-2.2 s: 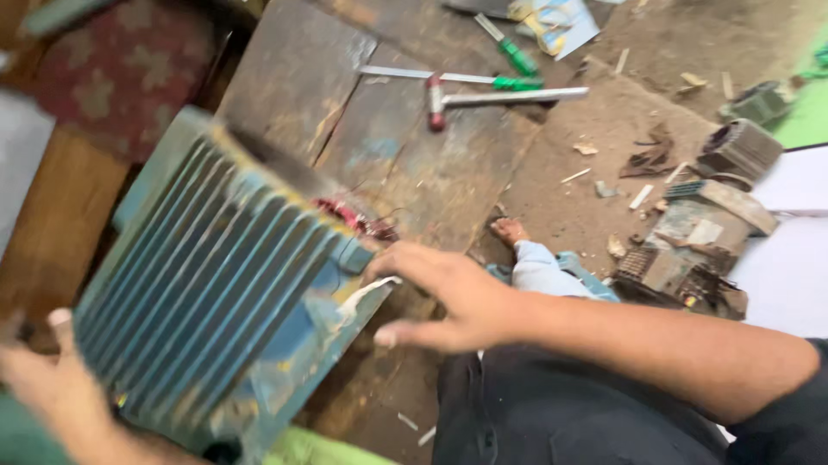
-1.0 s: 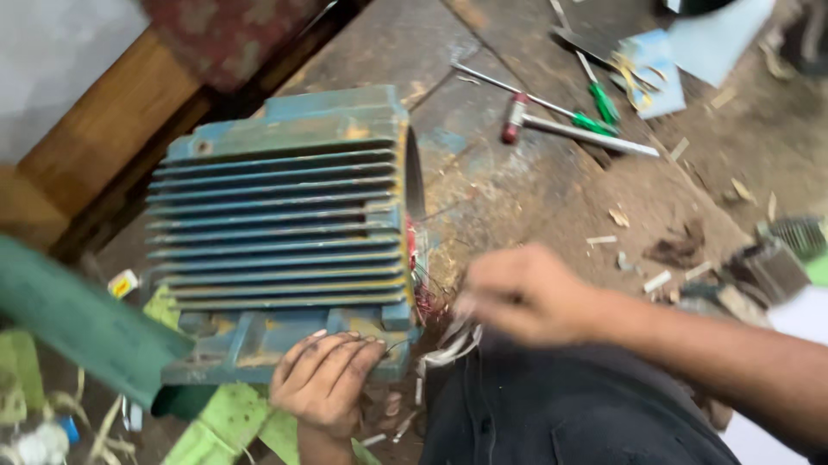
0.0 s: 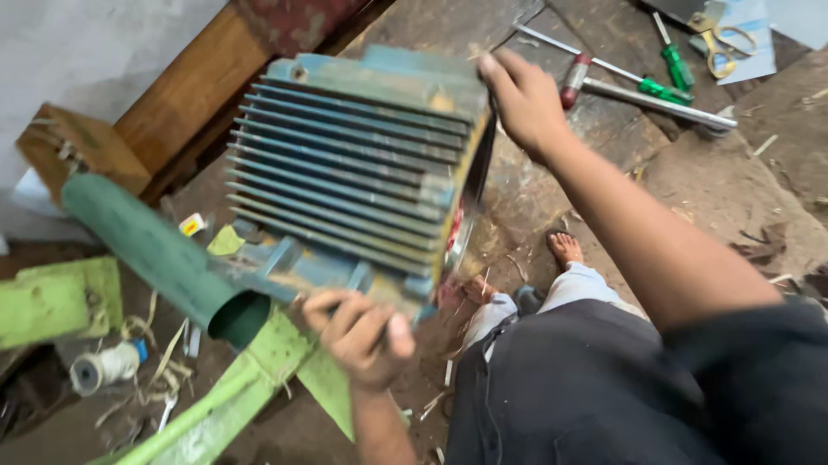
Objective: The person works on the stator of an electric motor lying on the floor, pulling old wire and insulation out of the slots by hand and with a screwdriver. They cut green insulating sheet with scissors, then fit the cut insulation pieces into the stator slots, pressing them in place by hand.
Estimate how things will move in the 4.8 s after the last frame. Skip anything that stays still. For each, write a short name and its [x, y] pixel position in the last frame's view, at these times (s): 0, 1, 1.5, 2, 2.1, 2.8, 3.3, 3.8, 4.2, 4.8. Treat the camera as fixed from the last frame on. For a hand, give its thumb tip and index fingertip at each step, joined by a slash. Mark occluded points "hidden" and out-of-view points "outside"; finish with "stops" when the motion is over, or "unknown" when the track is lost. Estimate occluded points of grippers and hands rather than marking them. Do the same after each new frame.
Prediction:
blue finned motor stator: [356, 181] [394, 183] stops
long green-handled screwdriver: [615, 68] [592, 50] [660, 54] [605, 213] [603, 234] [582, 263] [536, 269] [498, 278] [496, 283] [479, 282]
white binding tape strip: hidden [622, 114] hidden hidden hidden hidden hidden [585, 335] [588, 340] [565, 341]
left hand: [402, 317]/[396, 307] outside/[363, 453] [521, 249]/[480, 243] [517, 225]/[496, 221] [518, 257]/[476, 241] [494, 322]/[483, 318] [496, 269]/[465, 248] [493, 275]/[463, 248] [493, 277]/[460, 249] [506, 284]/[464, 251]
right hand: [480, 58]/[484, 72] [625, 66]/[637, 48] [675, 41]/[670, 34] [660, 225]/[657, 215] [657, 246]/[656, 236] [623, 272]/[617, 254] [566, 275]/[553, 264] [521, 277]/[511, 271] [518, 285]/[507, 278] [498, 279]/[497, 295]

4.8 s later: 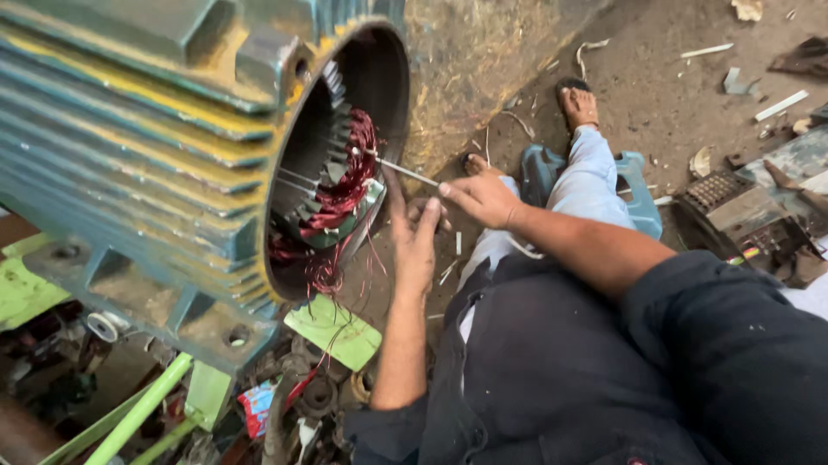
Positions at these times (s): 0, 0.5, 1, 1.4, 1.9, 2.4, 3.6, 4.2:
blue finned motor stator: [194, 155] [194, 155] [194, 155] [194, 155] [194, 155] [194, 155] [158, 155] [210, 129]
long green-handled screwdriver: [433, 183] [427, 196] [420, 186] [414, 184] [411, 199] [404, 200] [411, 199] outside
left hand: [437, 204]/[387, 168] [413, 202]/[382, 167] [394, 201]/[378, 166] [406, 210]/[382, 177] [448, 260]/[411, 214] [204, 400]/[183, 358] [228, 326]/[250, 332] [386, 155]/[360, 131]
right hand: [440, 189]/[447, 203] [434, 204]/[436, 206] [427, 191]/[443, 206] [422, 192]/[438, 201] [419, 207]/[429, 215] [409, 209]/[423, 218] [412, 208]/[440, 214] outside

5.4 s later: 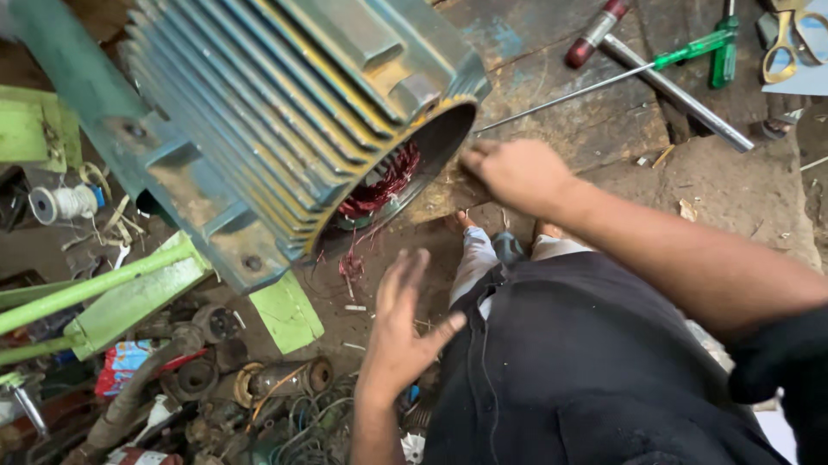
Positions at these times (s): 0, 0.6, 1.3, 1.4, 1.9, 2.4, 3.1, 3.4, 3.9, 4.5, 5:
white binding tape strip: hidden hidden hidden hidden [560, 200] [493, 241] [503, 268] [497, 225] [428, 203] [396, 199] [395, 202]
left hand: [456, 311]/[421, 251] [393, 228]/[380, 215] [458, 284]/[457, 270] [430, 297]/[433, 281] [476, 317]/[462, 295] [381, 290]/[356, 286] [482, 268]/[493, 267] [441, 223]/[427, 200] [409, 209]/[405, 191] [396, 203]/[405, 194] [399, 203]/[405, 199]
right hand: [482, 179]/[473, 166] [512, 193]/[505, 173] [521, 155]/[529, 143] [537, 168]/[541, 152] [474, 284]/[420, 275] [518, 289]/[473, 259] [530, 268]/[523, 245] [529, 232]/[534, 211] [444, 194]/[445, 177] [397, 176]/[388, 152] [377, 185]/[358, 165]

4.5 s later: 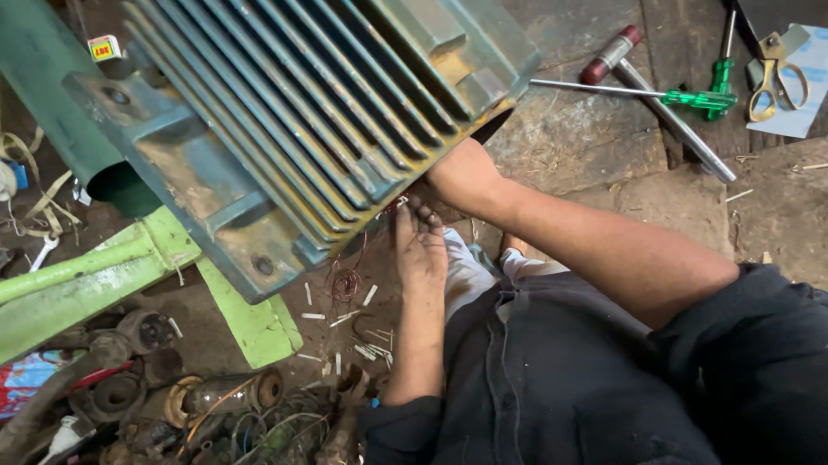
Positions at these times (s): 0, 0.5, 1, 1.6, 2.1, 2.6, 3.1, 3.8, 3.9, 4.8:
white binding tape strip: [402, 201] [400, 205] [424, 214] [418, 217] [412, 256] [407, 203] [403, 204] [404, 203] [406, 202] [412, 202]
left hand: [398, 206]/[407, 197] [400, 206]/[407, 202] [433, 231]/[435, 218] [426, 247]/[431, 241] [408, 213]/[415, 213] [414, 216]/[411, 212] [419, 214]/[412, 206] [413, 204]/[415, 203] [416, 207]/[415, 207] [438, 225]/[428, 202]
right hand: [412, 177]/[403, 151] [388, 185]/[368, 162] [455, 207]/[458, 187] [454, 236]/[439, 219] [448, 266]/[430, 247] [432, 177]/[421, 161] [415, 179]/[397, 164] [422, 196]/[415, 175] [426, 202]/[412, 179] [433, 208]/[433, 189]

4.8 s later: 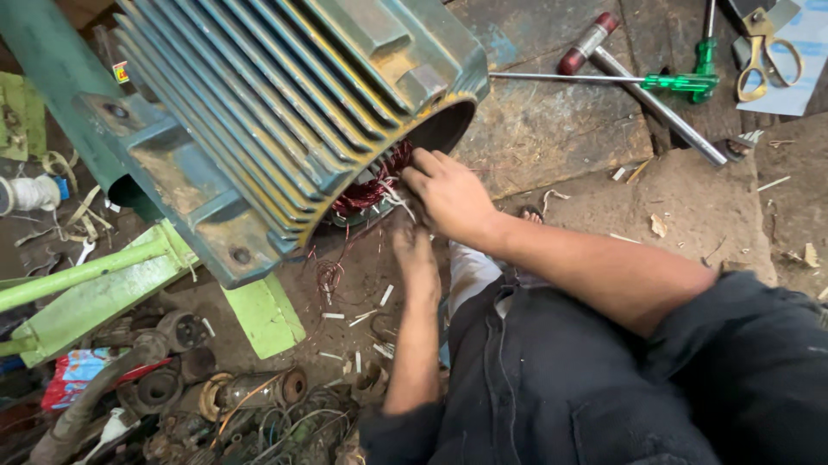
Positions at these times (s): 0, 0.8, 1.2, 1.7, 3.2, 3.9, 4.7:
white binding tape strip: [393, 196] [384, 197] [388, 190] [402, 187] [392, 202] [401, 217] [399, 200]
left hand: [422, 218]/[413, 196] [394, 216]/[390, 207] [393, 210]/[378, 202] [400, 190]/[394, 180] [397, 217]/[402, 214] [400, 239]/[401, 231] [386, 213]/[407, 221]
right hand: [410, 200]/[409, 182] [396, 194]/[394, 202] [413, 212]/[420, 177] [407, 203]/[413, 198] [439, 249]/[433, 238] [412, 218]/[409, 200] [422, 217]/[419, 203]

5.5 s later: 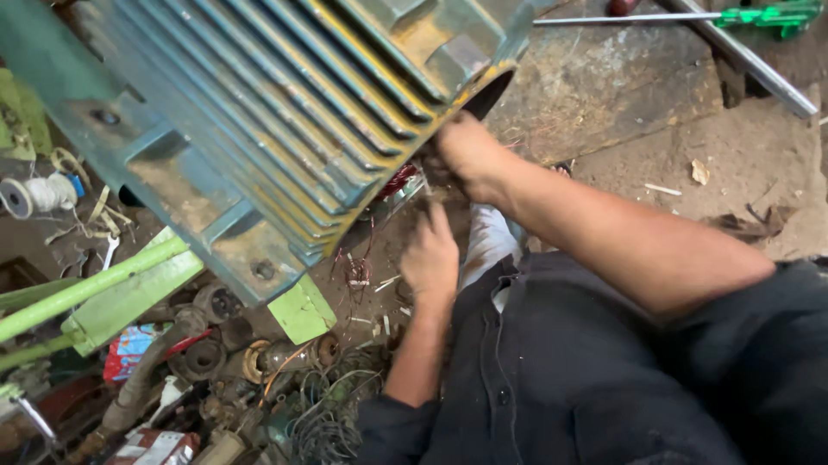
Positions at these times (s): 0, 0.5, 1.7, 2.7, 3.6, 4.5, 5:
brass-handled scissors: [796, 13] [796, 13] [567, 213] [516, 197] hidden outside outside
white binding tape strip: [426, 187] [422, 183] [406, 199] [485, 245] hidden hidden hidden
left hand: [429, 213]/[419, 190] [413, 201]/[433, 213] [404, 217]/[416, 217] [466, 266]/[463, 263] [439, 218]/[436, 201] [460, 236]/[470, 228] [498, 241]/[467, 229]
right hand: [416, 124]/[418, 139] [453, 232]/[432, 204] [576, 266]/[601, 210] [525, 237]/[539, 222] unknown

